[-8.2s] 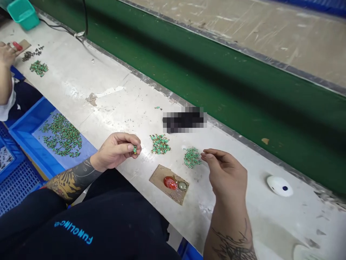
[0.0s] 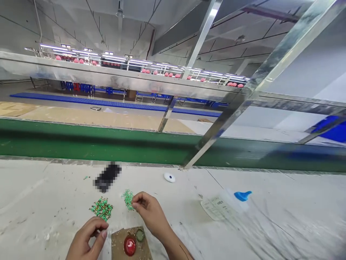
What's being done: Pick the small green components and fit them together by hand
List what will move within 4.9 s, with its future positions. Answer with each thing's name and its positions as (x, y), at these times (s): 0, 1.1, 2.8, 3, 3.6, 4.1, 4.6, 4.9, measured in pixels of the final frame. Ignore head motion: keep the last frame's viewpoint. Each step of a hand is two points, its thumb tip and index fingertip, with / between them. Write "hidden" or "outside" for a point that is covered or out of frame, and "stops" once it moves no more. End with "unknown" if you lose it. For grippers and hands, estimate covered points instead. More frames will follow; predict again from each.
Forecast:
small green component: hidden hidden hidden hidden (89, 216) (97, 244) (107, 254) (109, 256)
tiny light green insert: (132, 204) hidden hidden hidden (137, 248) (137, 247) (137, 250) (150, 252)
left hand: (110, 228)/(111, 230) outside (93, 210)/(93, 212) (94, 211)/(92, 213) (85, 216)/(87, 211) (99, 245)/(96, 238) (109, 249)/(109, 248) (113, 251)/(111, 250)
right hand: (133, 203)/(133, 203) outside unknown

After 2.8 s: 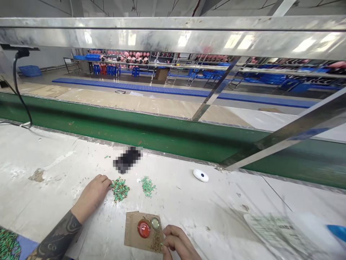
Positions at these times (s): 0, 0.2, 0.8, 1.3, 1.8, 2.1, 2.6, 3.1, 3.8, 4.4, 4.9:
small green component: hidden hidden (107, 189) (113, 215) (120, 226) (122, 229) (129, 235) (134, 245) (133, 246) (133, 241) (132, 242)
tiny light green insert: hidden hidden (151, 232) (150, 231) (151, 235) (165, 241) (165, 243) (137, 243) (134, 241) (135, 238) hidden
left hand: (111, 185)/(111, 186) (112, 186)/(110, 187) (104, 189)/(105, 184) (114, 216)/(112, 209) (123, 224)/(123, 222) (126, 227)/(125, 224) (134, 237)/(130, 230) (137, 252)/(138, 239) (142, 254)/(138, 240) (140, 247)/(139, 236) (134, 232)/(134, 232)

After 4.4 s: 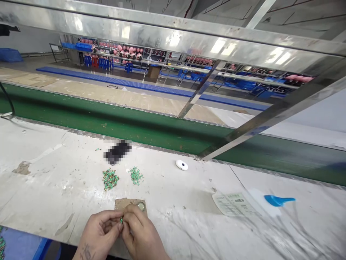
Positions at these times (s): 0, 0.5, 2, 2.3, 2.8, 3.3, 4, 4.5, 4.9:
small green component: (122, 220) (120, 220) (131, 222) (133, 227) (133, 224) (133, 227) (131, 231) (128, 236) (126, 235)
left hand: (128, 223)/(127, 216) (122, 212)/(122, 213) (136, 221)/(132, 221) (137, 224)/(134, 225) (135, 223)/(133, 224) (135, 224)/(133, 227) (129, 232)/(133, 232) (128, 233)/(126, 235) (129, 232)/(124, 236)
right hand: (127, 221)/(121, 225) (127, 219)/(119, 221) (138, 227)/(129, 219) (136, 232)/(131, 224) (139, 230)/(131, 223) (138, 235)/(131, 228) (137, 240)/(130, 228) (135, 247)/(125, 235) (132, 239)/(123, 234)

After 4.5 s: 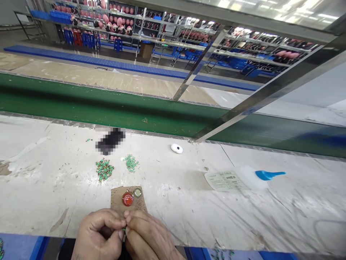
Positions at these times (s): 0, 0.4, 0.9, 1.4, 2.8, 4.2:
small green component: (124, 230) (121, 232) (117, 245) hidden (133, 226) (124, 231)
left hand: (124, 226)/(122, 229) (124, 228)/(119, 232) (115, 240)/(120, 245) (110, 253)/outside (133, 223)/(125, 222) (125, 228)/(119, 230)
right hand: (133, 239)/(120, 231) (128, 236)/(118, 234) (123, 242)/(117, 250) (117, 253)/outside (133, 226)/(132, 226) (123, 238)/(126, 229)

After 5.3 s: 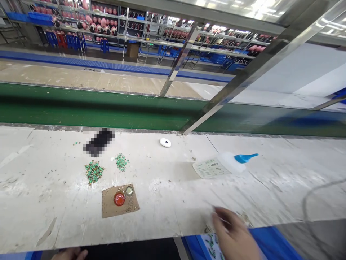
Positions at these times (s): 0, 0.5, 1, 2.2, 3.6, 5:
small green component: hidden hidden hidden hidden (93, 185) (104, 208)
tiny light green insert: hidden hidden hidden hidden (124, 203) (127, 212)
right hand: (196, 203)/(195, 201) (132, 166)/(129, 168) (130, 172)/(127, 176) (119, 218)/(114, 223) (129, 201)/(125, 204) (135, 211)/(130, 214)

